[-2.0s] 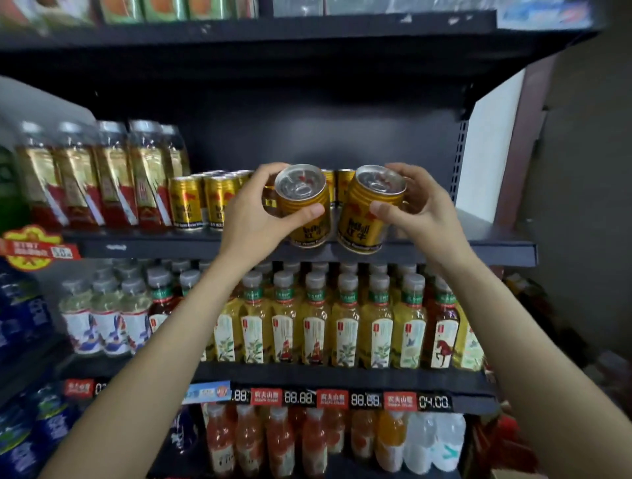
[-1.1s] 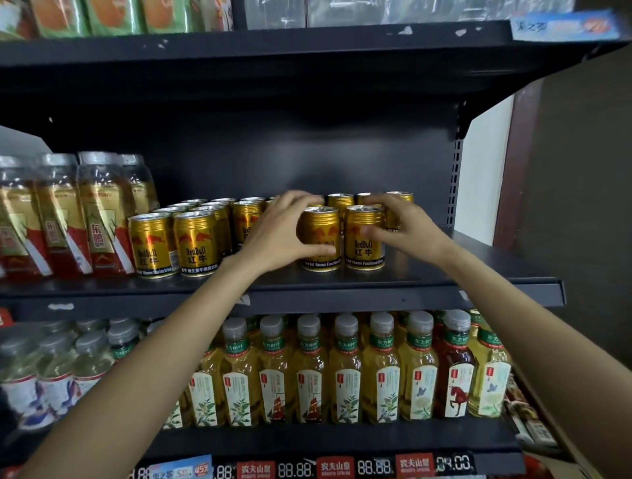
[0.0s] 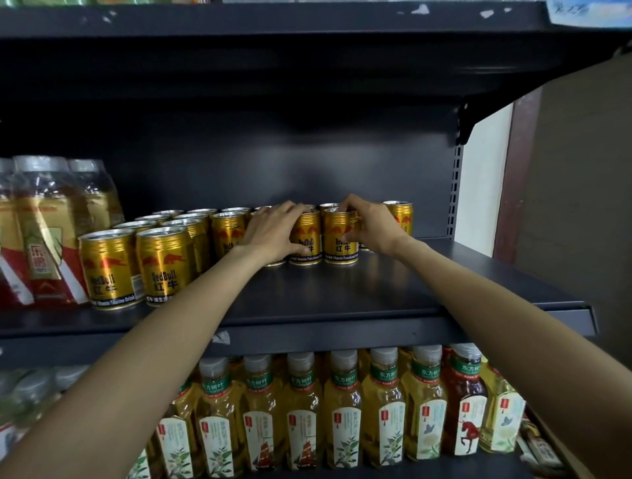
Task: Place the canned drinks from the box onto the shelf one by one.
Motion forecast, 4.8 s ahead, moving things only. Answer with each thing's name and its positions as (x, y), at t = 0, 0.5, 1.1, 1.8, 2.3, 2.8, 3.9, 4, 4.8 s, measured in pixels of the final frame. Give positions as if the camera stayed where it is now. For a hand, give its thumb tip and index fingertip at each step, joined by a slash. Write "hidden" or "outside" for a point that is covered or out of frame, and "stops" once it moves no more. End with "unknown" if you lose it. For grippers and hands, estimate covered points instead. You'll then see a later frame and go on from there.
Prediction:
gold Red Bull can: hidden hidden hidden hidden outside outside outside outside (253, 264)
gold Red Bull can: hidden hidden hidden outside outside outside outside outside (303, 264)
left hand: (312, 249)/(306, 203) (312, 247)/(306, 202) (325, 242)/(327, 233) outside outside outside outside/(182, 465) (204, 467)/(178, 405) (274, 222)/(231, 220)
right hand: (343, 238)/(342, 212) (341, 234)/(342, 205) (361, 244)/(357, 220) outside outside outside outside/(294, 456) (302, 461)/(296, 398) (303, 234)/(308, 221)

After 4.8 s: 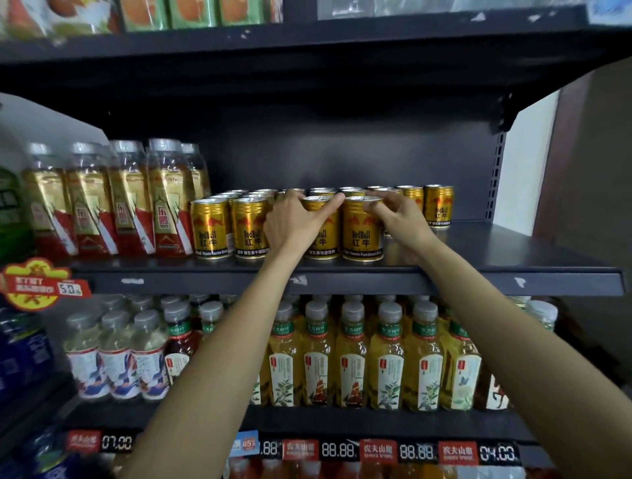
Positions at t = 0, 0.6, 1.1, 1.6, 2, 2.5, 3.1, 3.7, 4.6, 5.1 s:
gold Red Bull can: (320, 228) (310, 223) (294, 219) (296, 220) (297, 219) (298, 210) stops
gold Red Bull can: (362, 228) (351, 222) (331, 217) (329, 216) (330, 216) (352, 207) stops
gold Red Bull can: hidden hidden hidden hidden hidden hidden hidden hidden outside (357, 266)
gold Red Bull can: outside outside outside outside outside outside outside outside outside (424, 282)
left hand: (342, 192)/(301, 193) (320, 234)/(314, 190) (303, 228)/(293, 188) (298, 224)/(287, 193) (299, 225)/(288, 193) (313, 219)/(311, 216) outside outside (312, 457)/(304, 417) (383, 236)/(349, 213)
right hand: (363, 204)/(366, 194) (342, 226)/(360, 198) (323, 221)/(343, 197) (321, 221)/(343, 194) (328, 227)/(341, 194) (367, 213)/(370, 188) outside outside (357, 468)/(364, 436) (415, 254)/(420, 234)

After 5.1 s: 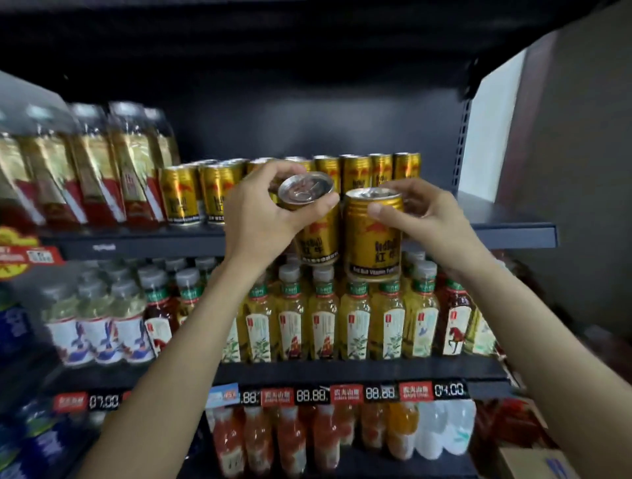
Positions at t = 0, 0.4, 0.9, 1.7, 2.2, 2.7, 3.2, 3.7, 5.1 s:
gold Red Bull can: (311, 218) (347, 189) (350, 190) (334, 185) (335, 184) stops
gold Red Bull can: (373, 233) (391, 182) (390, 185) (368, 181) (369, 181) stops
gold Red Bull can: outside outside outside outside outside outside outside outside (352, 291)
gold Red Bull can: outside outside outside outside outside outside outside outside (422, 303)
left hand: (335, 191)/(308, 172) (370, 157)/(341, 154) (360, 192)/(356, 155) (341, 186)/(338, 155) (340, 188)/(336, 154) (341, 250)/(345, 248) outside outside (380, 284)/(361, 252)
right hand: (365, 207)/(375, 192) (382, 165)/(401, 151) (382, 192)/(401, 160) (362, 186)/(383, 158) (363, 187)/(386, 150) (404, 257)/(402, 247) outside outside (431, 302)/(426, 264)

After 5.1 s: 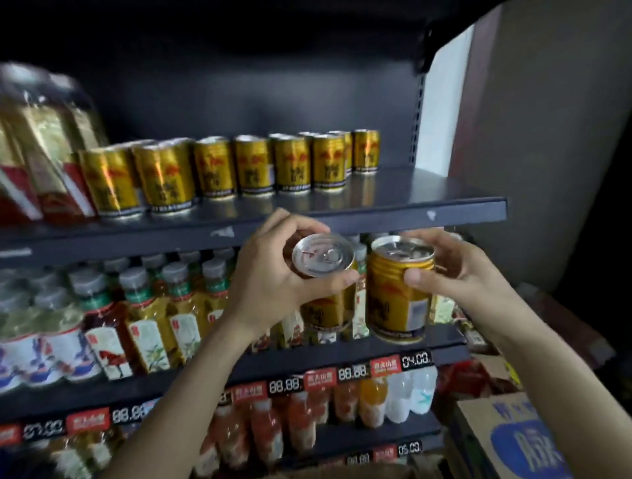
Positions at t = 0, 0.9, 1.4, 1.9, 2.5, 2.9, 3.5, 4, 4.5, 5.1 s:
gold Red Bull can: (326, 281) (398, 163) (394, 155) (363, 154) (360, 152) (358, 152) (353, 146) stops
gold Red Bull can: (399, 288) (432, 161) (420, 154) (387, 153) (384, 151) (381, 152) (411, 156) stops
left hand: (354, 272)/(330, 237) (420, 133)/(377, 131) (397, 165)/(390, 127) (364, 158)/(360, 122) (363, 167)/(360, 122) (361, 167)/(361, 118) (413, 239)/(406, 236) outside outside outside/(239, 475)
right hand: (407, 286)/(398, 246) (430, 143)/(422, 131) (414, 157)/(409, 134) (383, 155)/(387, 133) (390, 168)/(384, 124) (385, 171)/(379, 125) (462, 207)/(450, 201) outside outside outside/(312, 454)

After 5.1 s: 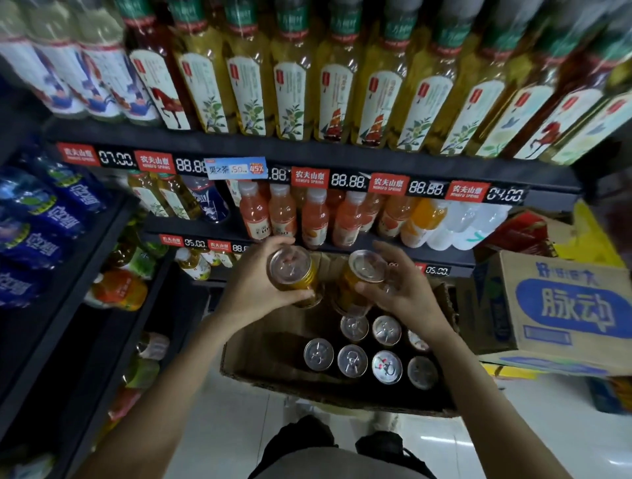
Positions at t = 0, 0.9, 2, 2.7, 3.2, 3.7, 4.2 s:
gold Red Bull can: (294, 275) hidden outside outside outside outside outside
gold Red Bull can: (359, 281) hidden outside outside outside outside outside

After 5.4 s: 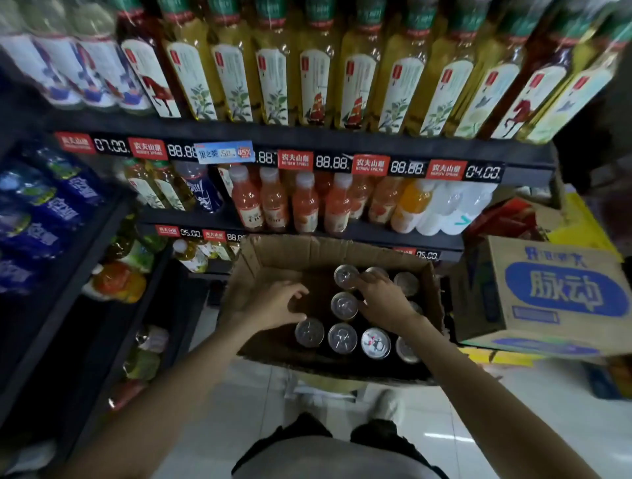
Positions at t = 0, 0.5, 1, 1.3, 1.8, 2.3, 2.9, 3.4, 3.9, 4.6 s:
gold Red Bull can: hidden (373, 309) (375, 312) (381, 275) (526, 12) outside outside outside outside outside
gold Red Bull can: (408, 349) (406, 345) (404, 342) (437, 303) outside outside outside outside outside outside
left hand: (307, 315)/(309, 292) (346, 330)/(347, 302) (364, 313)/(384, 292) (390, 291)/(390, 256) outside unknown
right hand: (359, 298)/(348, 276) (390, 347)/(406, 322) (412, 343)/(418, 318) (430, 317)/(453, 284) outside outside outside outside outside outside

